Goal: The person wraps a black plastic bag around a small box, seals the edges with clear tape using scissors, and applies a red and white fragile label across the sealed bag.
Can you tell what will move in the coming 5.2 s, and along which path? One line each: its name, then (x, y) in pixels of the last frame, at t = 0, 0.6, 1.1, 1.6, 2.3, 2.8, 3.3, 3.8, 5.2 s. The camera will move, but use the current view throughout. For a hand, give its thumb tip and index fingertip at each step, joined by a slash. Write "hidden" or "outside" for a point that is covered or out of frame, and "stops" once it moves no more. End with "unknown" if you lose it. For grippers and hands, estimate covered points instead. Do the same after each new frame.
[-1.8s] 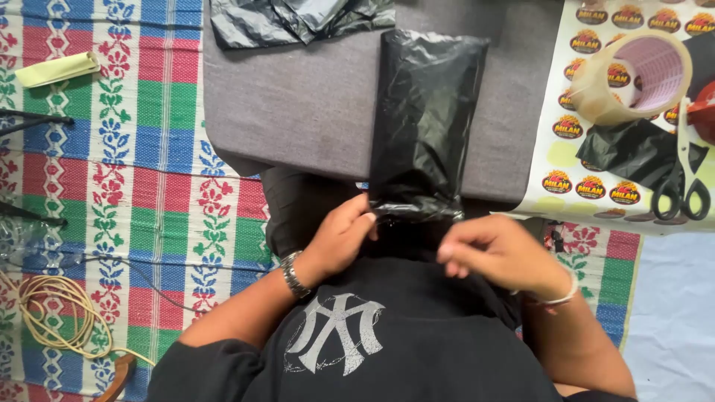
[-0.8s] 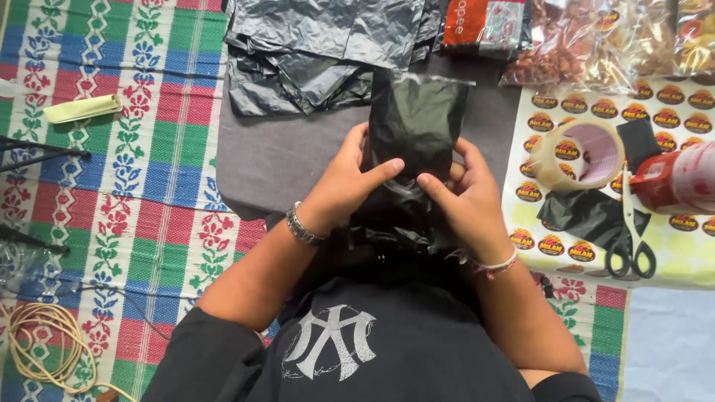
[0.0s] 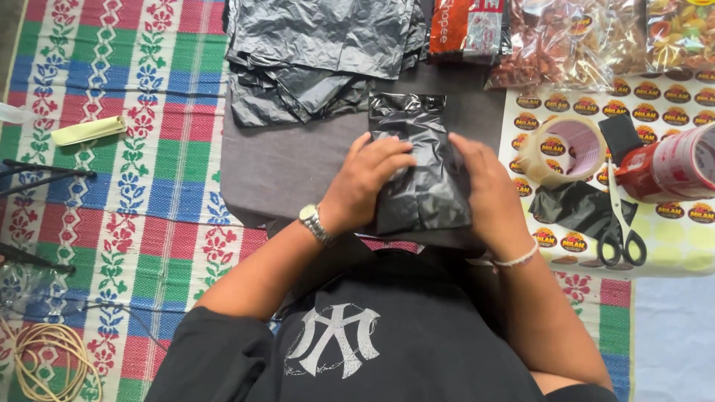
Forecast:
black plastic-wrapped package: (419, 165) (405, 183) (405, 186) (399, 176) (394, 173) (402, 167) (408, 174) (413, 180) (413, 165)
left hand: (393, 172)/(414, 161) (404, 268)/(403, 202) (405, 254)/(407, 220) (407, 248)/(413, 213) (379, 233)/(397, 183) (392, 96)/(385, 105) (392, 100)/(388, 112) (395, 182)/(418, 172) (396, 151)/(401, 149)
right hand: (458, 183)/(452, 135) (437, 262)/(427, 208) (432, 236)/(423, 211) (421, 224)/(409, 196) (425, 211)/(411, 191) (416, 223)/(386, 209) (421, 231)/(394, 217) (427, 234)/(422, 200) (375, 277)/(368, 231)

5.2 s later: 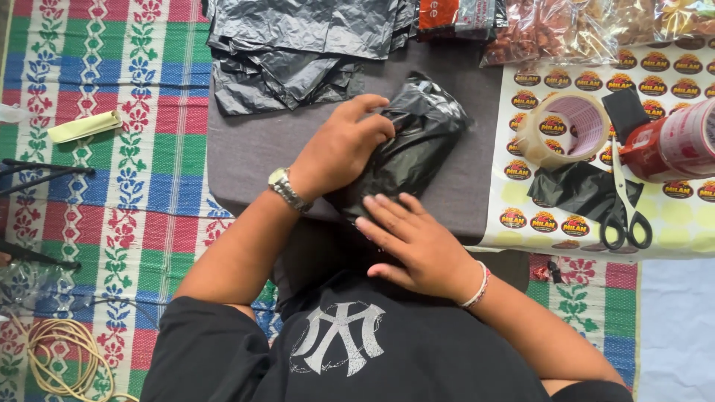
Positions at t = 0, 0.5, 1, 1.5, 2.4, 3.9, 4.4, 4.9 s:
black plastic-wrapped package: (402, 151) (393, 153) (393, 144) (395, 142) (398, 150) (409, 139) stops
left hand: (385, 137)/(390, 134) (353, 156)/(361, 136) (358, 172)/(361, 141) (362, 177)/(363, 145) (369, 191)/(372, 159) (371, 198)/(362, 161) stops
right hand: (365, 269)/(357, 222) (384, 191)/(382, 148) (362, 186)/(378, 144) (359, 208)/(373, 157) (438, 84)/(451, 98) (525, 147)/(555, 121) (502, 156)/(520, 126) (380, 205)/(382, 174)

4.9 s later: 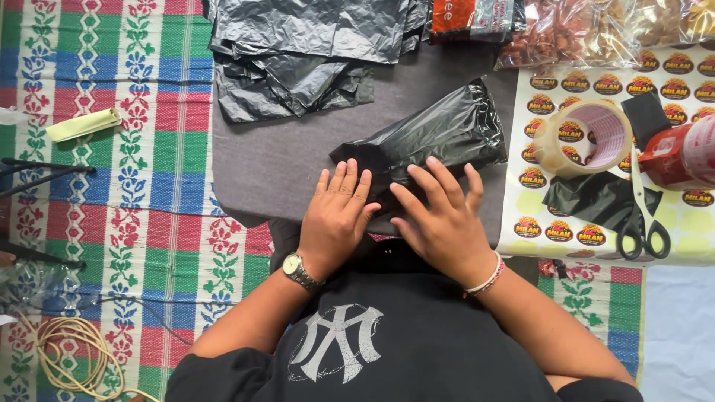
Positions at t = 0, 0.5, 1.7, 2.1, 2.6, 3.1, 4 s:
clear tape roll: (583, 137) (583, 137) (525, 230) (524, 254) (527, 269) (490, 306) (471, 300)
left hand: (379, 204)/(371, 172) (381, 204)/(368, 177) (518, 247)/(520, 217) (515, 245)/(516, 243) (518, 257)/(509, 263) (499, 281)/(519, 281) (504, 291)/(509, 288)
right hand: (392, 217)/(394, 186) (448, 200)/(455, 171) (512, 255)/(562, 222) (518, 267)/(543, 231) (520, 273)/(561, 221) (497, 291)/(505, 270) (521, 284)/(517, 277)

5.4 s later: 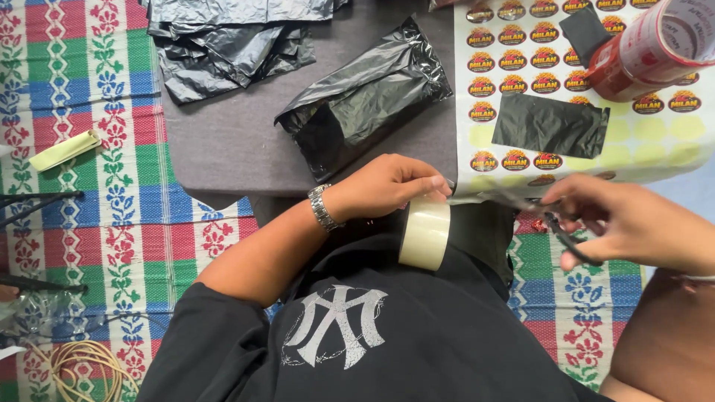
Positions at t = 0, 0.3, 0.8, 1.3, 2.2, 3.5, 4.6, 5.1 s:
clear tape roll: (425, 232) (431, 237) (437, 241) (436, 250) (448, 206) (541, 126) (477, 127) (477, 127)
black-handled scissors: (547, 218) (509, 219) (501, 217) (515, 226) (533, 91) stops
cut strip of clear tape: hidden hidden hidden hidden (464, 109) (463, 193) (469, 202) (471, 200)
left hand: (442, 182)/(450, 196) (445, 187)/(451, 200) (452, 194)/(461, 203) (456, 207)/(471, 205) (446, 169)/(451, 109) (413, 238)/(447, 230) (440, 289)/(476, 273) (422, 275)/(465, 253)
right hand: (563, 266)/(545, 207) (527, 267)/(516, 217) (518, 264)/(505, 217) (535, 252)/(518, 232) (473, 215)/(450, 161) (564, 97)/(571, 86) (468, 210)/(477, 199) (473, 208)/(497, 188)

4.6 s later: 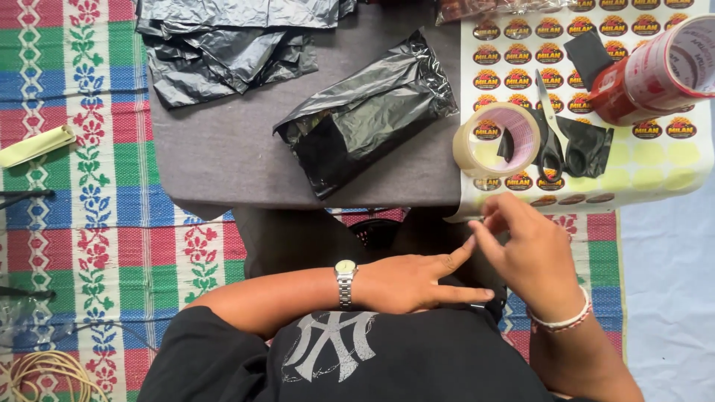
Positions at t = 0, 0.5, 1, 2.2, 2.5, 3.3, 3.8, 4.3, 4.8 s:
cut strip of clear tape: (475, 219) (477, 218) (487, 206) (408, 9) (367, 17) (282, 65) (255, 75) (237, 95) (240, 62)
left hand: (445, 309)/(482, 293) (425, 293)/(473, 273) (430, 271)/(468, 234) (355, 144)/(319, 95) (319, 128)/(306, 92) (280, 134)/(289, 109) (358, 183)/(365, 157) (330, 161)/(337, 154) (325, 165)/(334, 149)
right hand: (473, 227)/(483, 217) (479, 225)/(504, 205) (508, 273)/(510, 210) (427, 110)/(428, 14) (412, 113)/(383, 15) (338, 120)/(297, 60) (318, 107)/(272, 77) (291, 124)/(247, 105) (300, 106)/(249, 69)

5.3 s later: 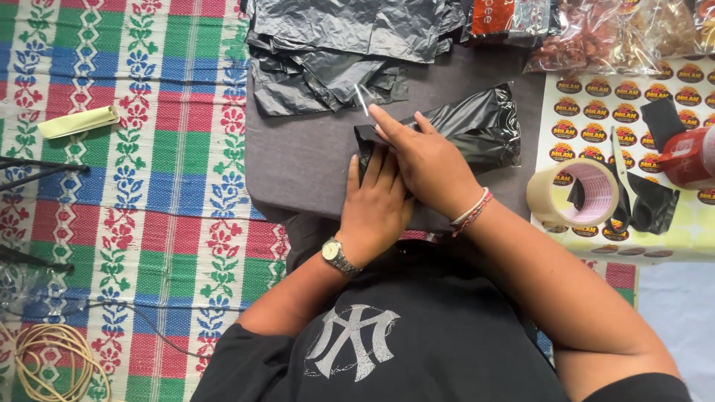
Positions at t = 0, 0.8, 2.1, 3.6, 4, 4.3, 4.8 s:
cut strip of clear tape: (362, 99) (365, 114) (473, 58) (495, 37) (511, 21) (505, 65) (455, 149)
left hand: (409, 197)/(405, 164) (408, 206)/(331, 133) (402, 195)/(406, 154) (399, 199)/(411, 145) (404, 202)/(411, 143) (404, 203)/(412, 142) (403, 199)/(420, 143)
right hand: (393, 147)/(374, 110) (397, 154)/(375, 126) (502, 138)/(492, 63) (487, 121)/(501, 52) (494, 123)/(521, 34) (523, 77)/(527, 63) (471, 134)/(472, 135)

